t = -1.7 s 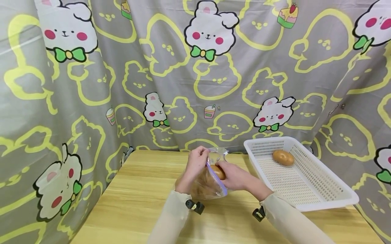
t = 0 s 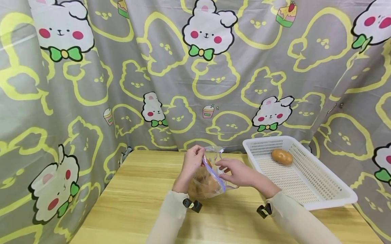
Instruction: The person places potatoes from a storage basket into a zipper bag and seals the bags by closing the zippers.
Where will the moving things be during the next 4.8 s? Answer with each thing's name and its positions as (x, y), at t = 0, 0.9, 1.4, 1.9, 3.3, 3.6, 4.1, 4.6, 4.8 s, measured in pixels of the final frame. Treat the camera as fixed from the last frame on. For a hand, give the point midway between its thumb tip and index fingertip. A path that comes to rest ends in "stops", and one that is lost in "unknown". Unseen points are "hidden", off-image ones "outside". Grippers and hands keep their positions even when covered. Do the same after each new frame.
right hand: (218, 172) (264, 149) (278, 150) (284, 155) (282, 158) (282, 156) (282, 155) (280, 158) (278, 160)

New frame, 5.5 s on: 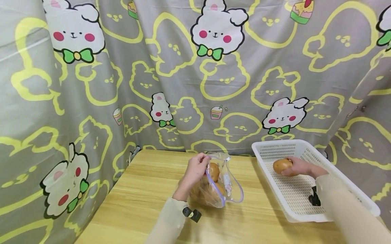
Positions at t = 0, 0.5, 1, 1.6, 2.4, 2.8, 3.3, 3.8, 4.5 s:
brown oval potato: (283, 167) (279, 157) (271, 157) (251, 165) (229, 179) (222, 180) (220, 179) (218, 179) (217, 174)
right hand: (284, 169) (279, 158) (272, 157) (249, 164) (230, 177) (222, 180) (217, 181) (218, 180) (218, 176)

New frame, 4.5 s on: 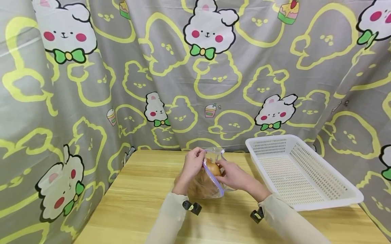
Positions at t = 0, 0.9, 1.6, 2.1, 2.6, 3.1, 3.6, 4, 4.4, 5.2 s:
clear zipper bag with purple seal: (206, 178) (205, 177) (206, 175) (205, 172) (208, 171) (209, 166) (212, 165) (214, 165) (216, 169) (218, 176)
brown potato: hidden hidden hidden (201, 165) (199, 164) (199, 162) (201, 163) (204, 163) (202, 165) (208, 171)
brown oval potato: (213, 170) (210, 168) (211, 168) (214, 175) (219, 167) (221, 163) (223, 161) (226, 162) (229, 167) (232, 169)
left hand: (206, 154) (206, 153) (204, 150) (195, 149) (187, 145) (178, 143) (182, 144) (183, 145) (182, 146) (186, 146)
right hand: (214, 172) (217, 172) (220, 190) (227, 172) (233, 158) (237, 153) (241, 147) (245, 143) (252, 140) (229, 146)

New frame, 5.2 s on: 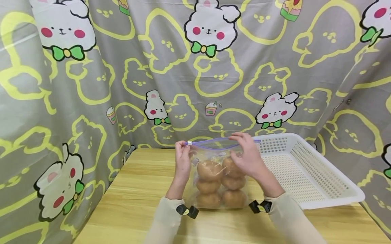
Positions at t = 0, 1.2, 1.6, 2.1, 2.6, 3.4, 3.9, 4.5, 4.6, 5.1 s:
brown potato: (210, 170) (212, 176) (212, 176) (212, 178) (211, 174) (210, 174) (208, 174) (205, 175) stops
left hand: (187, 145) (195, 144) (195, 145) (196, 146) (193, 145) (191, 147) (188, 147) (182, 149) (181, 149) (189, 155)
right hand: (231, 145) (200, 147) (204, 149) (202, 150) (213, 149) (229, 151) (239, 152) (253, 151) (255, 151) (249, 148)

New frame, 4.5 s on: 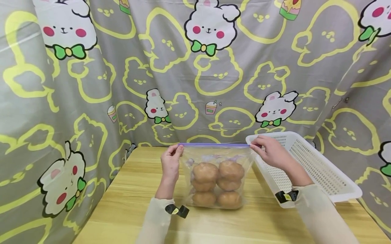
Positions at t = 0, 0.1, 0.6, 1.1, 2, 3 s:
clear zipper bag with purple seal: (217, 176) (217, 176) (215, 175) (211, 175) (200, 179) (197, 180)
brown potato: (205, 172) (204, 172) (203, 171) (199, 171) (187, 171) (185, 170)
brown oval potato: (231, 171) (231, 171) (228, 169) (223, 167) (206, 167) (204, 166)
left hand: (182, 147) (181, 147) (189, 153) (186, 157) (175, 161) (172, 167)
right hand: (252, 149) (254, 149) (248, 146) (239, 146) (215, 155) (208, 158)

